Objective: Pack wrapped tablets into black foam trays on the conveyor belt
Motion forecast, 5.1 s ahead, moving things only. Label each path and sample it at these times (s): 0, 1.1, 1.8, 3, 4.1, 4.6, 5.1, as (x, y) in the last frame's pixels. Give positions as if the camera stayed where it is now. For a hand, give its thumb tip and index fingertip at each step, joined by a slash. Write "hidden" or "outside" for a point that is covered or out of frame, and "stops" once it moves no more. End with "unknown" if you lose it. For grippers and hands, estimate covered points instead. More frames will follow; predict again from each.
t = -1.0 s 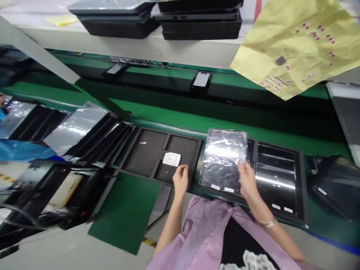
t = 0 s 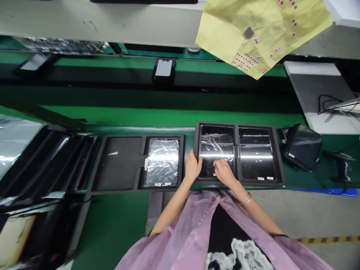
black foam tray holding two tablets: (237, 154) (237, 154) (237, 154) (237, 154) (239, 154) (251, 135) (250, 133)
left hand: (199, 156)/(192, 149) (201, 156)/(193, 149) (212, 163)/(210, 153) (202, 159)/(197, 162) (205, 160)/(198, 154) (201, 137)/(200, 140) (203, 141)/(204, 141)
right hand: (217, 167)/(212, 167) (213, 168)/(213, 170) (295, 188)/(297, 194) (295, 182)/(292, 188) (275, 159)/(272, 157) (296, 140)/(294, 137) (299, 143)/(293, 134)

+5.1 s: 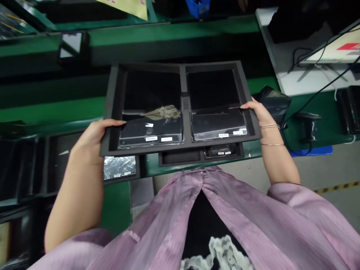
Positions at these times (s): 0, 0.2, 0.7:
black foam tray holding two tablets: (183, 106) (194, 105) (195, 113)
left hand: (127, 125)/(131, 124) (150, 123)/(150, 120) (160, 127)/(158, 126)
right hand: (243, 110)/(240, 99) (243, 112)/(241, 100) (236, 115)/(236, 105)

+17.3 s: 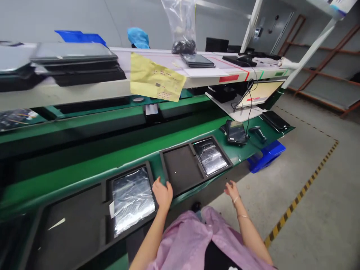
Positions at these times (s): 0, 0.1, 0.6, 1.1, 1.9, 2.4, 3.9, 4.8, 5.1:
tablet in crinkled clear wrap: (132, 200) (132, 200) (132, 200) (132, 200) (132, 200) (132, 200) (187, 157) stops
black foam tray with white paper scrap: (96, 221) (96, 221) (96, 221) (96, 221) (96, 221) (96, 221) (171, 169) stops
left hand: (167, 183)/(160, 180) (170, 177)/(161, 176) (170, 175)/(163, 180) (168, 174)/(163, 180) (171, 171)/(165, 178) (171, 173)/(165, 180) (192, 166)/(192, 163) (181, 158)/(174, 164) (182, 156)/(177, 160)
right hand: (225, 182)/(227, 182) (226, 170)/(228, 171) (228, 163)/(228, 165) unknown

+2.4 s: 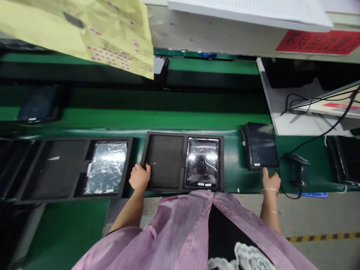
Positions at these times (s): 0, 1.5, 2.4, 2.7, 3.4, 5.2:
tablet in crinkled clear wrap: (107, 167) (166, 160) (171, 158) (171, 158) (168, 159) (190, 162)
black foam tray with white paper scrap: (79, 169) (128, 163) (141, 156) (141, 156) (142, 157) (176, 165)
left hand: (148, 164)/(141, 167) (165, 176)/(169, 171) (164, 154)/(157, 155) (165, 154)/(159, 154) (116, 157)/(101, 152) (117, 136)/(120, 138)
right hand: (264, 168)/(266, 170) (222, 170)/(226, 172) stops

